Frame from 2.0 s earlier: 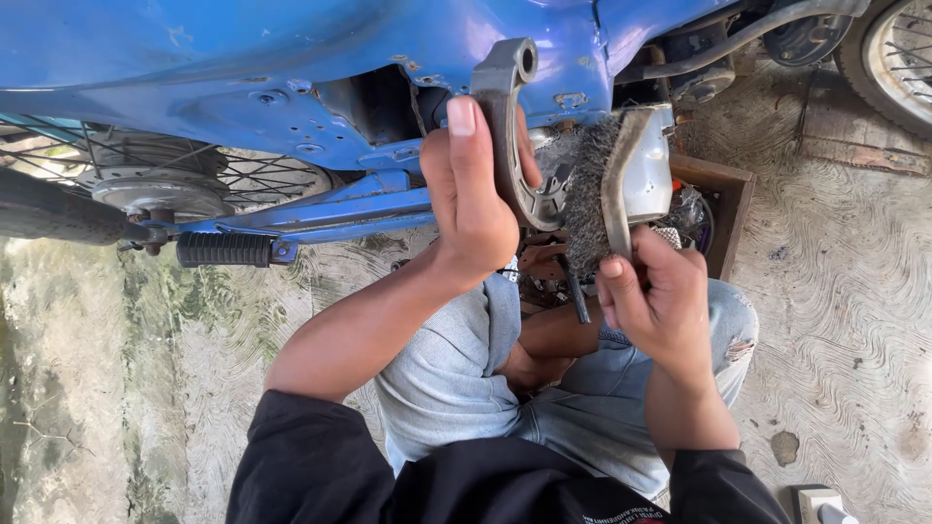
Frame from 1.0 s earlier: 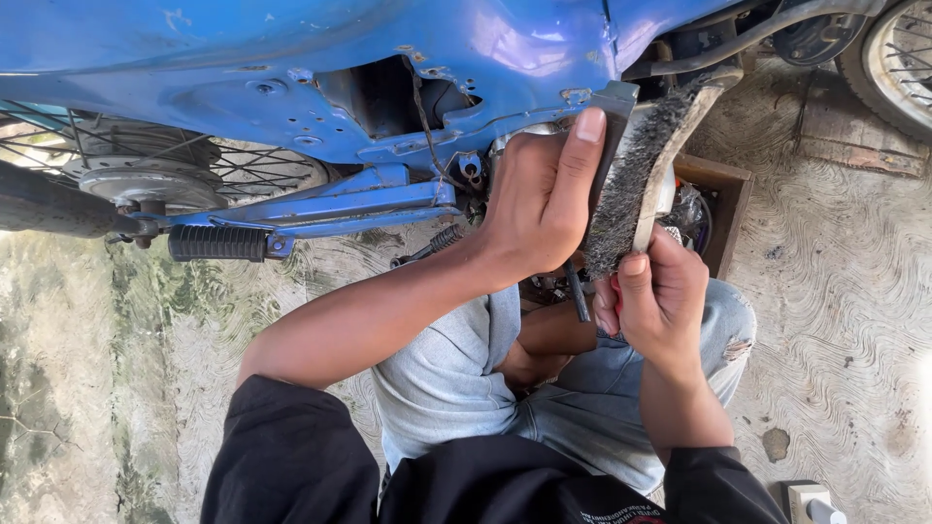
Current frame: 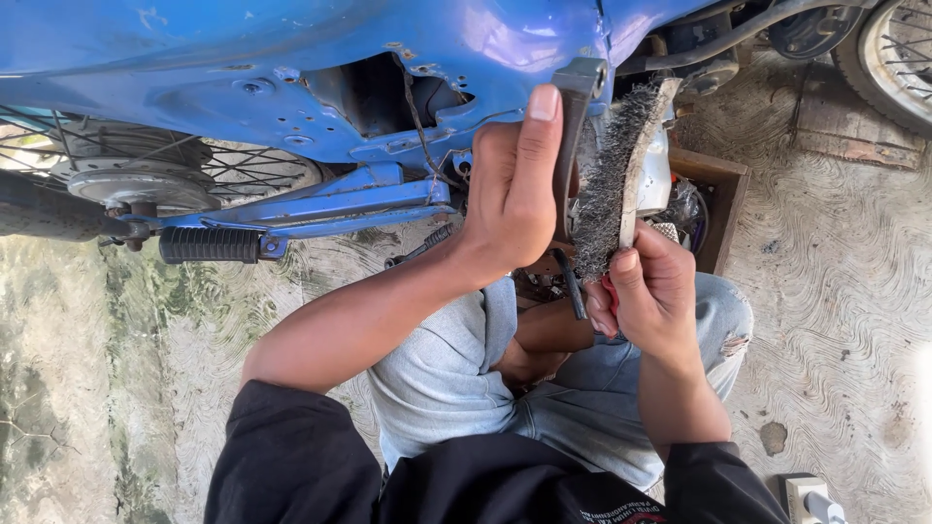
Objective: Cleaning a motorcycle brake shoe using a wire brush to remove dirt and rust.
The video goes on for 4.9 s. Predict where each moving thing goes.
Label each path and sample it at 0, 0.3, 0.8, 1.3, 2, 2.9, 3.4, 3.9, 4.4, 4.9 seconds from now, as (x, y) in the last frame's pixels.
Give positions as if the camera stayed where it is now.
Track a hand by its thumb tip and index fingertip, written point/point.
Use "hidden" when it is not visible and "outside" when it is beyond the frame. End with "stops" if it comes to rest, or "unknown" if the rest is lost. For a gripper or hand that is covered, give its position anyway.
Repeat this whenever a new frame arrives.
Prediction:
curved metal brake shoe: (565, 167) (563, 167) (525, 160) (521, 168) (519, 177) (501, 182) (485, 175) (478, 173) (480, 178) (501, 186)
wire brush with red handle: (620, 207) (621, 206) (611, 199) (616, 199) (615, 186) (629, 176) (630, 185) (614, 192) (621, 185) (609, 197)
left hand: (542, 104)/(566, 196) (545, 106)/(561, 199) (484, 92)/(544, 171) (479, 109)/(536, 176) (463, 118)/(541, 194) (442, 139)/(530, 198) (424, 121)/(510, 169) (411, 121)/(497, 165) (421, 131)/(505, 170) (470, 150)/(518, 202)
right hand: (627, 254)/(590, 246) (627, 254)/(591, 249) (613, 241)/(586, 244) (621, 243)/(588, 247) (622, 227)/(607, 267) (637, 220)/(617, 260) (634, 233)/(604, 239) (618, 237)/(596, 245) (623, 227)/(604, 243) (606, 235)/(616, 266)

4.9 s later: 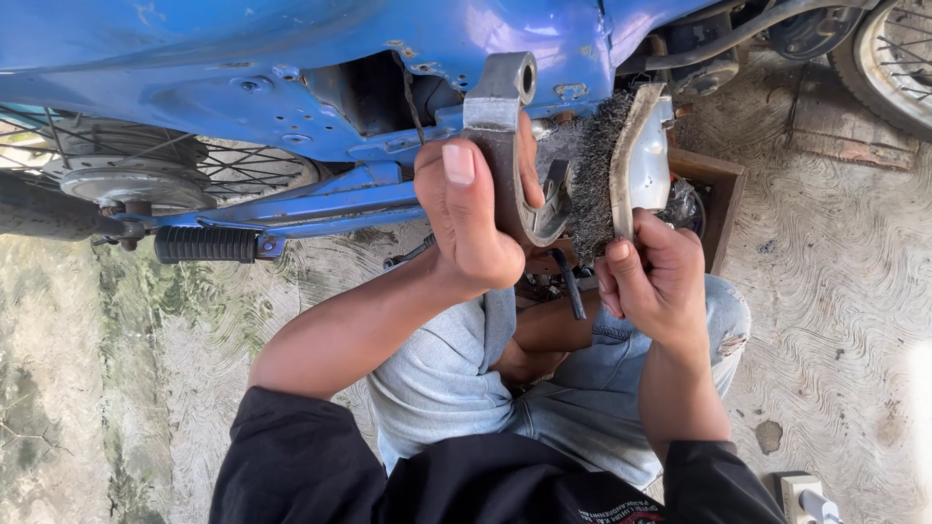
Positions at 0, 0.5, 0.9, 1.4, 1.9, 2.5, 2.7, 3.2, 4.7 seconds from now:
curved metal brake shoe: (508, 186) (508, 184) (503, 180) (505, 186) (517, 184) (466, 160) (496, 163) (512, 171) (503, 159)
wire brush with red handle: (612, 199) (607, 197) (608, 192) (609, 195) (626, 188) (614, 191) (661, 190) (628, 178) (612, 213)
left hand: (478, 149)/(524, 202) (478, 151)/(528, 207) (469, 144)/(520, 198) (478, 153)/(527, 205) (486, 130)/(543, 185) (407, 72)/(488, 158) (454, 75)/(519, 162) (476, 89)/(529, 170) (462, 76)/(519, 150)
right hand: (608, 237)/(618, 268) (606, 235)/(620, 273) (608, 232)/(617, 267) (607, 233)/(618, 266) (626, 229)/(621, 257) (624, 235)/(616, 256) (665, 240)/(634, 242) (636, 221)/(629, 250) (633, 253)/(645, 283)

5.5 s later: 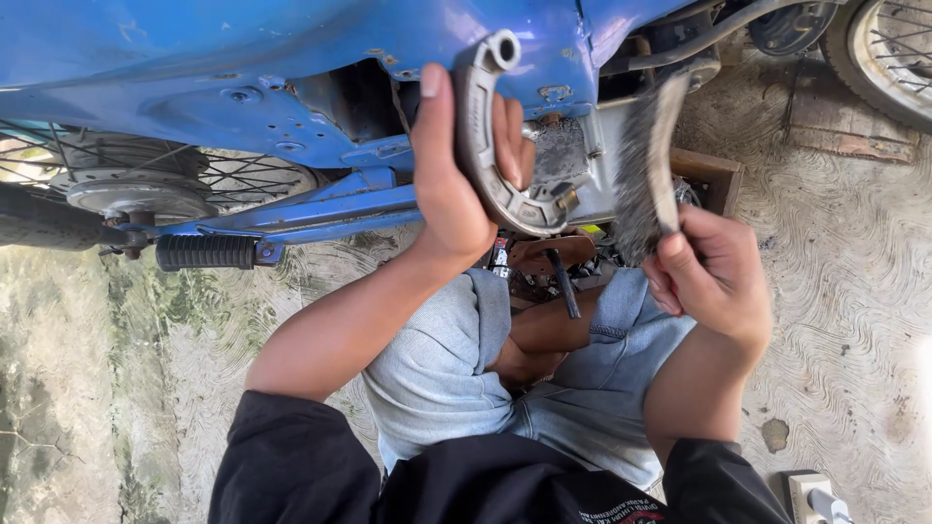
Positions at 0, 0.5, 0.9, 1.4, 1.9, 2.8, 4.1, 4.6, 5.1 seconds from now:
curved metal brake shoe: (478, 163) (509, 174) (477, 165) (446, 147) (472, 156) (482, 165) stops
wire brush with red handle: (652, 192) (608, 184) (597, 204) (608, 229) (644, 178) (614, 201) (642, 203) (634, 206) (628, 206)
left hand: (433, 81)/(509, 138) (470, 95)/(523, 177) (437, 84)/(497, 167) (386, 59)/(449, 147) (425, 67)/(480, 154) (436, 90)/(500, 172) (442, 99)/(508, 176) stops
right hand: (666, 240)/(656, 257) (610, 223)/(595, 245) (606, 245)/(603, 267) (642, 279)/(662, 294) (652, 217)/(649, 244) (626, 240)/(628, 267) (650, 248)/(645, 272) (646, 252)/(632, 270) (640, 251)/(630, 271)

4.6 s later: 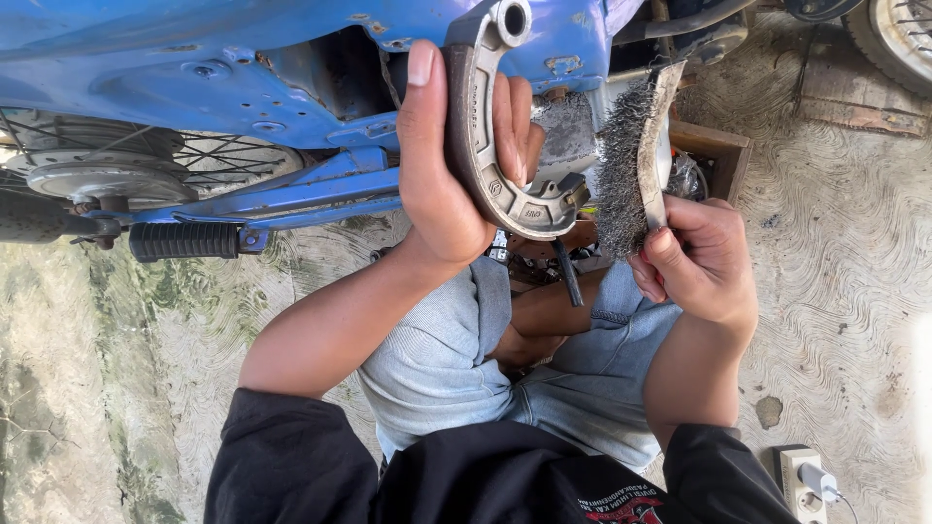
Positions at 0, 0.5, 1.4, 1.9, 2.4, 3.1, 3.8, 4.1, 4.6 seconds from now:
curved metal brake shoe: (476, 153) (474, 155) (481, 152) (476, 150) (468, 150) (479, 163) (468, 154) (481, 165) (474, 194)
wire brush with red handle: (641, 186) (634, 187) (618, 192) (620, 206) (628, 194) (613, 222) (616, 225) (641, 234) (635, 203)
left hand: (422, 70)/(506, 159) (424, 68)/(504, 159) (438, 62)/(506, 153) (437, 59)/(496, 154) (418, 58)/(489, 148) (436, 81)/(510, 129) (420, 68)/(491, 136) (437, 85)/(507, 165) (424, 145)/(507, 200)
right hand: (653, 237)/(637, 255) (647, 236)/(635, 257) (632, 237)/(639, 267) (636, 252)/(644, 279) (649, 244)/(647, 267) (642, 265)/(662, 289) (648, 272)/(673, 291) (667, 283)/(686, 297) (661, 252)/(672, 272)

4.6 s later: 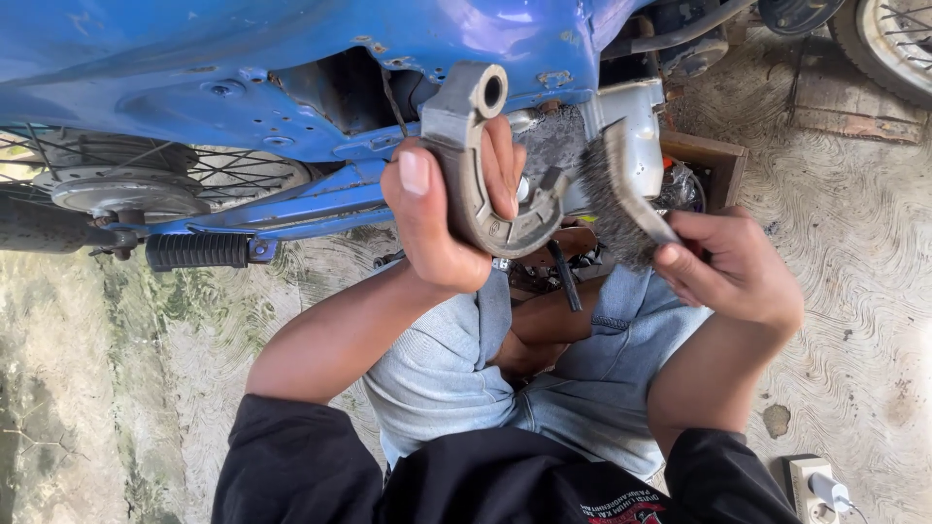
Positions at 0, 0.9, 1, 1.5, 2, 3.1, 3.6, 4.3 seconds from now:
curved metal brake shoe: (469, 201) (476, 173) (480, 168) (548, 220) (551, 215) (647, 240) (592, 173) (492, 121)
wire brush with red handle: (631, 211) (635, 243) (642, 229) (684, 188) (696, 177) (841, 222) (777, 250) (637, 202)
left hand: (421, 155)/(501, 207) (431, 83)/(497, 176) (442, 68)/(504, 159) (602, 127)/(577, 224) (619, 143)/(583, 222) (652, 290)/(637, 105) (604, 123)/(606, 191) (453, 72)/(515, 141)
right hand: (656, 258)/(668, 278) (660, 288)/(683, 303) (667, 274)/(686, 290) (700, 244)/(686, 261) (717, 215)/(709, 246) (748, 275)/(817, 221) (620, 273)/(675, 230) (641, 253)/(620, 260)

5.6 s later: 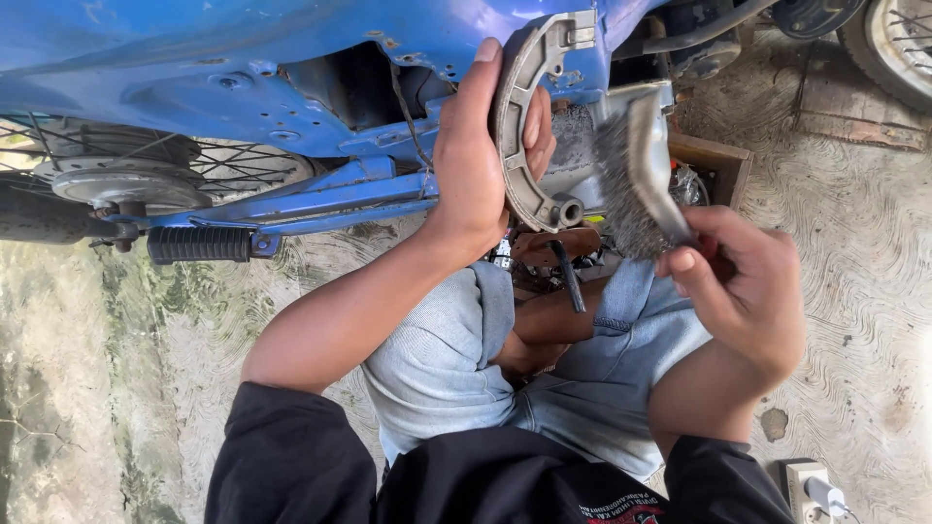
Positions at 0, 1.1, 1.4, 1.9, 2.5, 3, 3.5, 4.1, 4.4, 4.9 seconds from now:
curved metal brake shoe: (511, 124) (482, 115) (463, 103) (479, 116) (486, 122) (494, 123) (523, 133) (570, 139) (565, 144) (543, 139)
wire brush with red handle: (650, 201) (653, 225) (639, 223) (664, 226) (644, 228) (680, 194) (634, 245) (690, 263) (689, 253) (722, 180)
left hand: (488, 57)/(525, 147) (440, 61)/(502, 137) (419, 47)/(479, 128) (436, 57)/(493, 143) (449, 55)/(498, 146) (470, 49)/(502, 146) (510, 59)/(537, 149) (569, 59)/(581, 159) (565, 65)/(574, 164) (546, 57)/(551, 160)
right hand: (662, 251)/(666, 225) (683, 263)/(697, 226) (677, 262)/(676, 225) (701, 260)/(697, 227) (679, 248)/(672, 221) (707, 232)/(714, 198) (670, 279)/(677, 242) (708, 303)/(720, 263) (729, 291)/(733, 248) (782, 216)/(776, 186)

